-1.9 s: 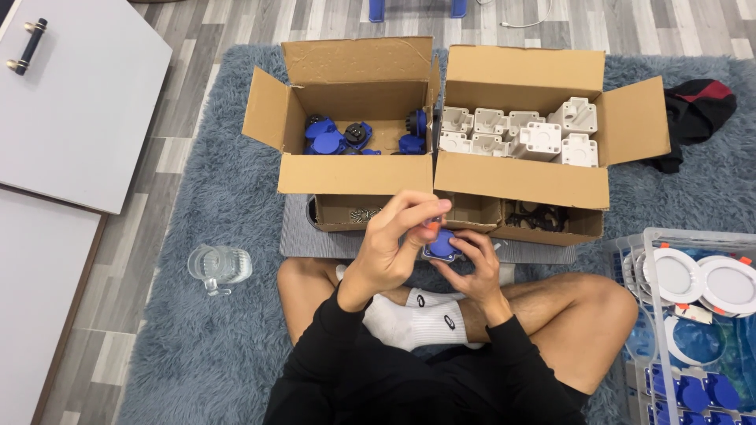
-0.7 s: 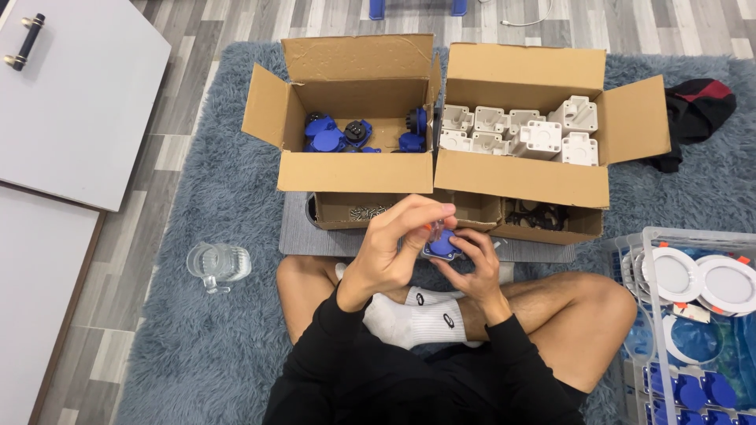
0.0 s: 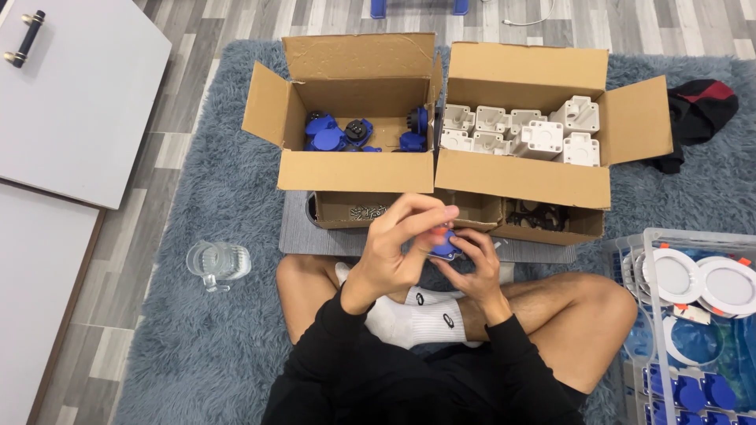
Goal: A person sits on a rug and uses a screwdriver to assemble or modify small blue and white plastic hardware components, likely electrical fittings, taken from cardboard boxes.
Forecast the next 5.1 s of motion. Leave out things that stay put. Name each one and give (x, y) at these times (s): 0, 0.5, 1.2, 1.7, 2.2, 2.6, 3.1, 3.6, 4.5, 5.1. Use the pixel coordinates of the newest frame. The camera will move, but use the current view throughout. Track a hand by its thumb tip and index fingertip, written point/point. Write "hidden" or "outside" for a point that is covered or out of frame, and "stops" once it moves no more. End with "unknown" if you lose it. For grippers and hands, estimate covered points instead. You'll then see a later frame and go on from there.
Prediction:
orange-handled screwdriver: (437, 231) (435, 232) (435, 241) (436, 239) (438, 239) (441, 241) (441, 241) (442, 240) (374, 215) (326, 201)
left hand: (446, 233)/(458, 211) (438, 228)/(462, 207) (463, 261)/(466, 221) (457, 248)/(461, 215) (461, 248)/(464, 211) (462, 262)/(469, 218) (462, 250)/(461, 214) (461, 248)/(462, 214) (398, 232)/(377, 187) (345, 204)/(299, 190)

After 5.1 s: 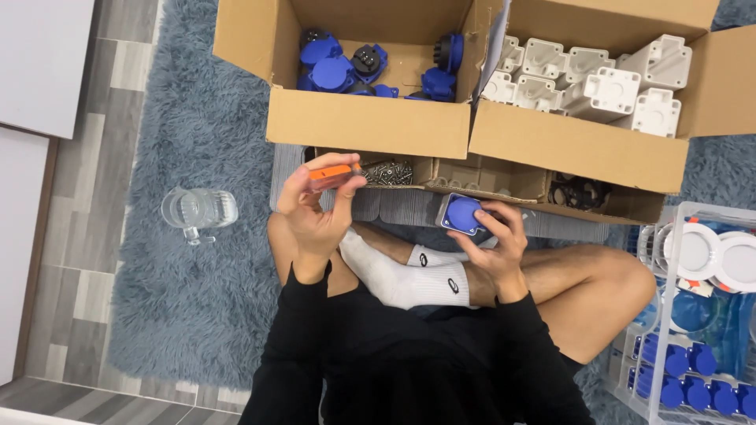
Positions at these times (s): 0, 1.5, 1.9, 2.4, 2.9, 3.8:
orange-handled screwdriver: (338, 174) (370, 271) (328, 273) (258, 271) (285, 265) (323, 274)
small metal screw: hidden hidden hidden (378, 245) (408, 245) (443, 262)
left hand: (361, 175)/(304, 161) (378, 283)/(307, 246) (338, 279)/(243, 262) (256, 277)/(155, 282) (282, 263)/(192, 266) (327, 276)/(236, 271)
right hand: (452, 228)/(477, 211) (464, 280)/(466, 267) (459, 264)/(461, 255) (415, 184)/(400, 177) (418, 245)/(418, 237) (434, 260)/(443, 226)

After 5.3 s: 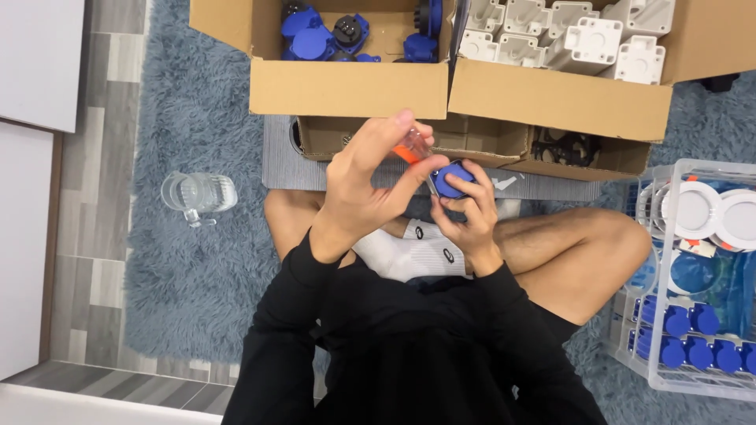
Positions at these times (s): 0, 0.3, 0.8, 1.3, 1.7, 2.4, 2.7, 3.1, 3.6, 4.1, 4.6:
orange-handled screwdriver: (413, 150) (441, 146) (451, 138) (466, 149) (466, 154) (473, 152) (465, 153) (464, 155) (467, 147) stops
left hand: (439, 156)/(408, 110) (464, 160)/(457, 107) (462, 134)/(497, 93) (463, 137)/(508, 104) (464, 145)/(504, 117) (478, 159)/(507, 120) (486, 162)/(502, 118) (492, 168)/(508, 118) (482, 160)/(504, 116) (480, 161)/(506, 116) (487, 164)/(506, 108)

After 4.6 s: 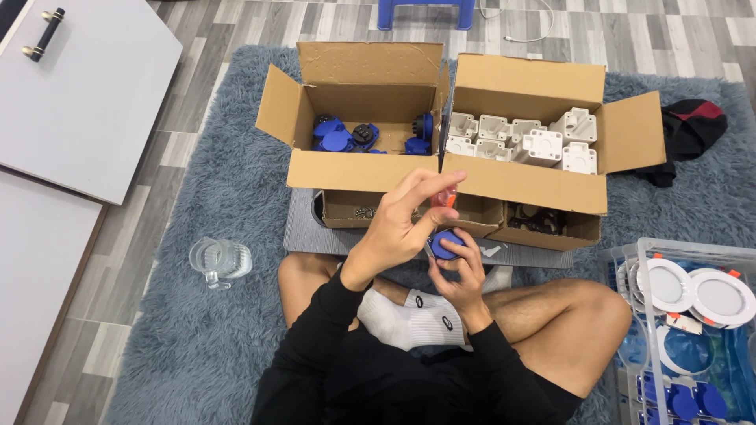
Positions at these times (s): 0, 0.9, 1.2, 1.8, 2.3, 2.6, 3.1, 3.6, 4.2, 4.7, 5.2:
orange-handled screwdriver: (444, 201) (443, 202) (441, 204) (440, 204) (440, 202) (442, 204) (444, 210) (441, 204) (442, 199) (428, 216) (420, 337)
left hand: (458, 215)/(464, 177) (450, 204)/(470, 179) (458, 214)/(463, 181) (441, 200)/(466, 179) (441, 201)/(463, 179) (445, 203)/(467, 177) (466, 230)/(465, 179) (456, 215)/(460, 175) (446, 208)/(457, 171) (447, 231)/(439, 186) (402, 338)/(429, 336)
right hand: (431, 255)/(440, 262) (431, 255)/(440, 262) (431, 255)/(440, 262) (431, 254)/(440, 262) (431, 255)/(440, 263) (431, 255)/(440, 262) (432, 255)/(441, 262) (431, 254)/(440, 260) (431, 255)/(440, 261) (430, 254)/(439, 260) (430, 274)/(460, 246)

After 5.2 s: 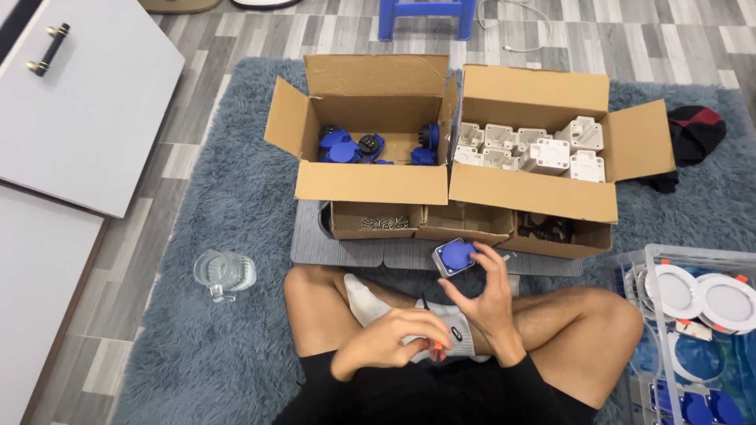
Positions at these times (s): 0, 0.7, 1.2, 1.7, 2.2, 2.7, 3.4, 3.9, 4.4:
white socket box with blue cap: (455, 257) (458, 296) (448, 324) (453, 318) (455, 323) (454, 324) (455, 323) (453, 323) (453, 331)
left hand: (418, 348)/(446, 346) (420, 348)/(444, 346) (437, 322)/(443, 298) (449, 341)/(448, 299) (454, 352)/(454, 302) (446, 331)/(453, 304) (442, 324)/(448, 298) (453, 355)/(454, 304) (447, 329)/(455, 308)
right hand: (443, 282)/(473, 253) (454, 316)/(477, 269) (451, 350)/(456, 304) (464, 332)/(462, 303) (468, 329)/(460, 305) (464, 351)/(462, 304) (459, 348)/(460, 309) (475, 324)/(464, 297) (464, 358)/(460, 312)

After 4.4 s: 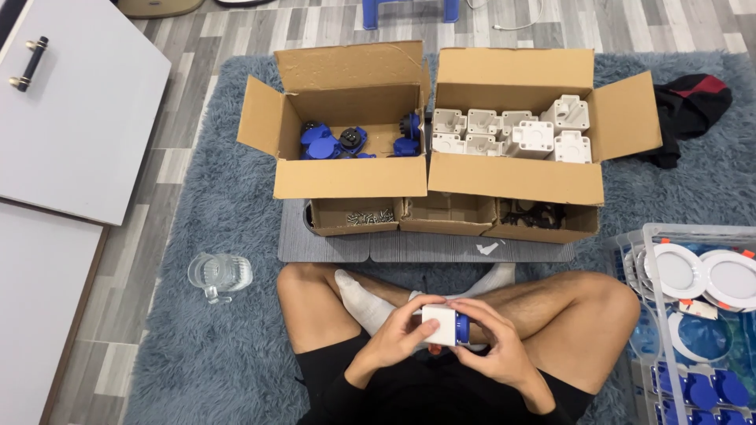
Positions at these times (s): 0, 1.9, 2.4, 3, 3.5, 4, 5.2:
orange-handled screwdriver: (435, 348) (439, 335) (442, 332) (487, 320) stops
white socket box with blue cap: (444, 326) (718, 383) hidden hidden hidden hidden hidden
blue and black socket insert: (410, 125) (410, 125) (410, 125) (410, 125) (410, 125) (410, 125) (405, 105)
left hand: (437, 325)/(446, 303) (440, 319)/(440, 309) (443, 316)/(443, 308) (439, 306)/(447, 291) (377, 151)/(359, 123) (372, 149)/(368, 139) (393, 129)/(404, 86)
right hand: (457, 352)/(450, 306) (696, 359)/(737, 366) unknown

